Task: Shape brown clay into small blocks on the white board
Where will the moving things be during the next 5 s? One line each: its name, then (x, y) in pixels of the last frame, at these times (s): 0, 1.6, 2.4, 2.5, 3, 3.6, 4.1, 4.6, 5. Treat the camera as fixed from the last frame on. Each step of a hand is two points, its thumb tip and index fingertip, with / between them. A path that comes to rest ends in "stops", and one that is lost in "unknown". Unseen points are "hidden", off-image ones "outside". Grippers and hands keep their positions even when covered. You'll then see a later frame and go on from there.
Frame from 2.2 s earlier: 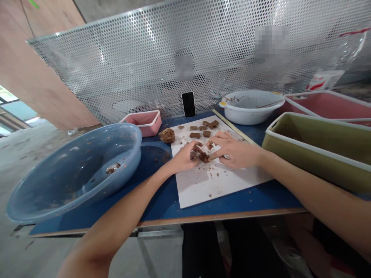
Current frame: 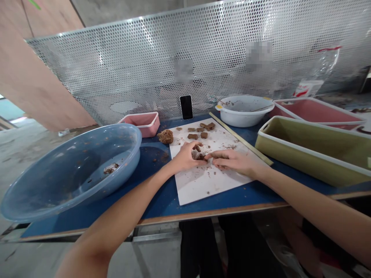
left hand: (208, 164)/(203, 146) (205, 169)/(204, 150) (209, 163)/(205, 153) (209, 163)/(205, 153) stops

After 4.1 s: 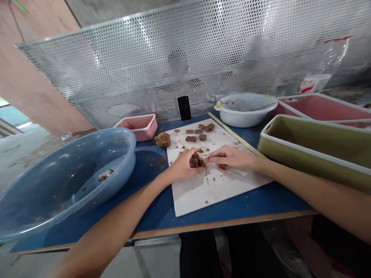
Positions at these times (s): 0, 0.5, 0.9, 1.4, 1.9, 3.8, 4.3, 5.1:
right hand: (206, 162)/(210, 171) (206, 164)/(209, 170) (209, 165)/(204, 166) (210, 167)/(207, 170) (210, 162)/(205, 165) unknown

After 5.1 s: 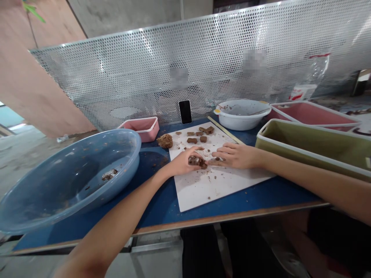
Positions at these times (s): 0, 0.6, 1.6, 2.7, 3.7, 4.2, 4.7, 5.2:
left hand: (203, 169)/(205, 149) (203, 169)/(205, 150) (185, 155)/(192, 145) (183, 153)/(191, 148) (183, 153)/(191, 149) (183, 154)/(191, 151) (183, 154)/(194, 156) (184, 156)/(196, 157)
right hand: (223, 159)/(207, 164) (222, 160)/(207, 166) (206, 159)/(204, 156) (200, 169)/(207, 165) (201, 173)/(205, 169) (236, 141)/(239, 138) (278, 130)/(284, 138) (210, 167)/(199, 165)

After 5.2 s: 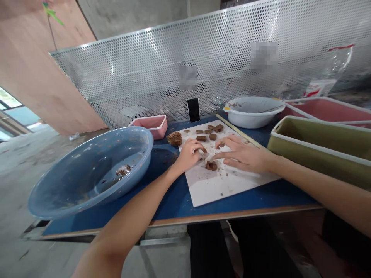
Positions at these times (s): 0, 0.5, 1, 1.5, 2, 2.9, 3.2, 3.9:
left hand: (195, 152)/(207, 153) (195, 152)/(206, 154) (201, 155)/(210, 164) (203, 157)/(212, 166) (204, 158)/(212, 167) (205, 157)/(212, 166) (204, 158)/(213, 166) (202, 156)/(211, 162)
right hand: (223, 163)/(211, 161) (222, 168)/(211, 162) (225, 156)/(217, 156) (224, 161)/(217, 163) (223, 165)/(216, 164) (223, 167)/(217, 165) (222, 167)/(216, 165) (224, 166)/(219, 166)

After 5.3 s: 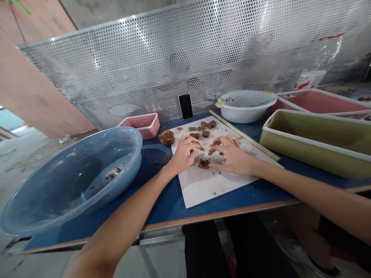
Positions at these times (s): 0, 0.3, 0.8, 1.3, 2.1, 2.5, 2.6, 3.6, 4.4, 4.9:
crumbly brown clay lump: (204, 164) (205, 162) (205, 163) (206, 165) (206, 165) (206, 146) (207, 144) (209, 146) (211, 141) (211, 147)
left hand: (191, 150)/(203, 152) (190, 150)/(201, 145) (188, 149)/(200, 146) (189, 149)/(200, 146) (189, 150)/(199, 147) (190, 145)/(197, 144) (192, 142)/(197, 141) (204, 144)/(202, 142) (201, 147)/(199, 137) (203, 148)/(202, 137)
right hand: (208, 166)/(210, 157) (205, 171)/(210, 162) (203, 169)/(209, 164) (204, 173)/(209, 166) (207, 171)/(211, 166) (204, 147)/(209, 150) (206, 145)/(210, 147) (207, 147)/(213, 151) (211, 142)/(214, 146) (209, 149)/(214, 152)

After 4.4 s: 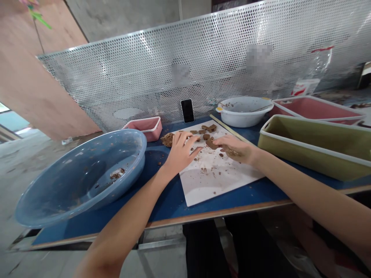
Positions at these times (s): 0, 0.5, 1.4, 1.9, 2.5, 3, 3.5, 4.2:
crumbly brown clay lump: (212, 143) (212, 149) (206, 167) (206, 167) (206, 167) (206, 167) (206, 167) (204, 165)
left hand: (202, 149)/(200, 139) (204, 150)/(203, 139) (187, 150)/(198, 146) (190, 151)/(200, 148) (191, 152)/(201, 149) (191, 152)/(200, 150) (192, 152)/(201, 152) (208, 176)/(206, 165)
right hand: (211, 144)/(215, 148) (209, 151)/(214, 153) (213, 166)/(213, 160) (216, 165)/(217, 165) (214, 162)/(213, 160) (214, 161)/(213, 160) (214, 161)/(214, 159) (210, 159)/(211, 162)

